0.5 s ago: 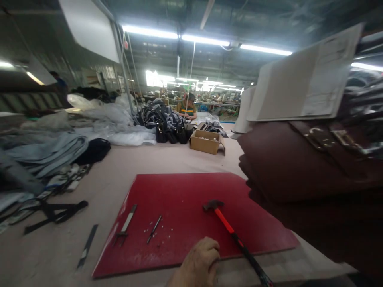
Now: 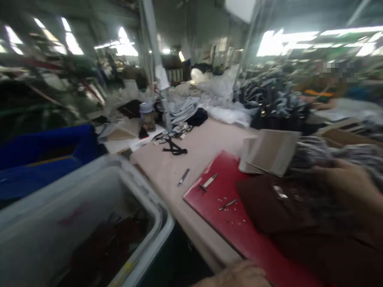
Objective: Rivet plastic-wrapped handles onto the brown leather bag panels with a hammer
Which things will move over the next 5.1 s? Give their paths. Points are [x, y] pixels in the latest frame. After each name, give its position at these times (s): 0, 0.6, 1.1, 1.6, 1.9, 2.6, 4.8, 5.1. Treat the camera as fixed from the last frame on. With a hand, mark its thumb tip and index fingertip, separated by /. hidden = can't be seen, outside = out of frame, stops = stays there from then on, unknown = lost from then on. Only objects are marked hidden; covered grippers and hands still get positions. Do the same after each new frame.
bundle of brown leather panels with plastic-wrapped handles: hidden [283, 195] [293, 194] [295, 202] [310, 202] [293, 197] [271, 184] [281, 187]

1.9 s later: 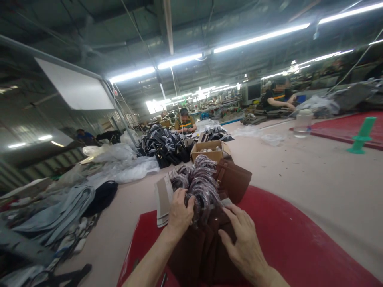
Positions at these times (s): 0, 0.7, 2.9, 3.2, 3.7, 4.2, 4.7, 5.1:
bundle of brown leather panels with plastic-wrapped handles: [202, 207] [205, 204] [192, 203] [196, 201] [192, 201] stops
grey fabric tie strip: hidden hidden [180, 184] [181, 187] [178, 189] [178, 191] [173, 189] [174, 192]
left hand: [190, 195]/[188, 189] [191, 175]/[191, 170] [217, 227]/[219, 208] unknown
right hand: [225, 229]/[222, 210] [188, 246]/[186, 236] [175, 180]/[179, 182] [176, 178]/[180, 186] [178, 185]/[178, 188] [178, 184]/[178, 190] [177, 186]/[176, 187] [180, 193]/[177, 188]

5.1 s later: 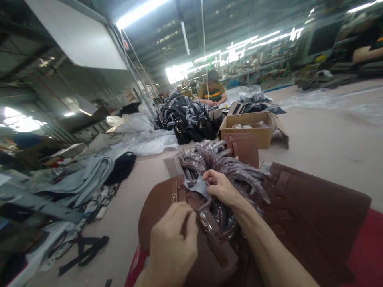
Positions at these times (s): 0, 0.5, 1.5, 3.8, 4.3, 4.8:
bundle of brown leather panels with plastic-wrapped handles: [230, 211] [233, 201] [229, 204] [216, 183] [187, 133] [221, 192]
left hand: [191, 216]/[197, 217] [187, 163]/[190, 169] [193, 179]/[189, 170] [200, 150]/[199, 146] [170, 90]/[164, 72] unknown
right hand: [209, 192]/[203, 182] [209, 196]/[206, 195] [200, 205]/[202, 212] [173, 205]/[168, 179] [181, 195]/[184, 164] [241, 166]/[243, 154]

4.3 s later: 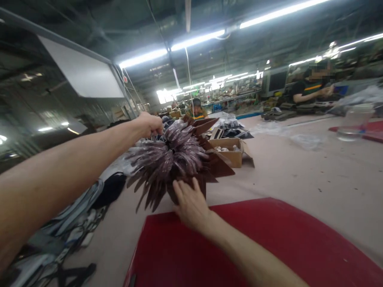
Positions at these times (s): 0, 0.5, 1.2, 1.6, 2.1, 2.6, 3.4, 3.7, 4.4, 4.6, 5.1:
bundle of brown leather panels with plastic-wrapped handles: [177, 159] [201, 201] [191, 188] [189, 196] [195, 206] [194, 209] [199, 229] [200, 231] [201, 223] [200, 219] [202, 220]
grey fabric tie strip: hidden hidden [180, 188] [200, 210] [197, 218] [195, 229] [197, 253] [193, 251] [201, 238] [195, 234] [189, 267]
right hand: [171, 207]/[174, 182] [213, 182]/[214, 173] [215, 217]/[214, 209] [229, 220]/[234, 206] [211, 224]/[208, 230] [203, 242]/[200, 234] [198, 250]/[202, 255] [199, 256]/[202, 259] [206, 252]/[204, 261] [207, 242]/[204, 253] [192, 239]/[192, 244]

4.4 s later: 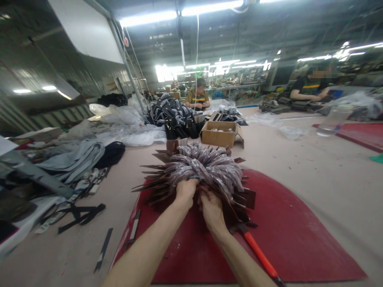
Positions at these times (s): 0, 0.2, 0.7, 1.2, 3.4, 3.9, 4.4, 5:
bundle of brown leather panels with plastic-wrapped handles: [197, 177] [198, 173] [199, 173] [198, 172] [205, 171] [210, 171] [202, 169] [202, 169]
grey fabric tie strip: [197, 184] [194, 180] [189, 198] [195, 196] [175, 216] [177, 218] [180, 207] [159, 238]
left hand: [198, 182]/[199, 182] [191, 178]/[192, 177] [191, 183]/[189, 182] [186, 185]/[190, 189] [175, 200]/[170, 202] [178, 203]/[176, 205] [179, 191]/[180, 195] [167, 217]/[165, 226]
right hand: [201, 191]/[199, 198] [203, 184]/[200, 193] [193, 182]/[191, 187] [208, 223]/[212, 225] [243, 229]/[238, 216] [296, 233]/[297, 242] unknown

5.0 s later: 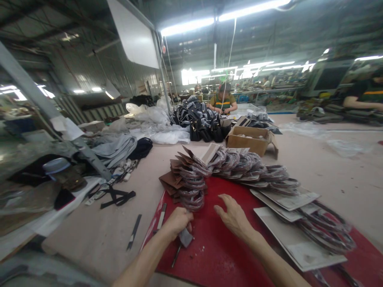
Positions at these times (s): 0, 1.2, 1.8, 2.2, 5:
grey fabric tie strip: [186, 237] [237, 214] outside outside hidden
left hand: [193, 218]/[192, 226] [195, 218]/[193, 228] outside outside unknown
right hand: [219, 204]/[218, 195] [254, 260]/[265, 285] unknown

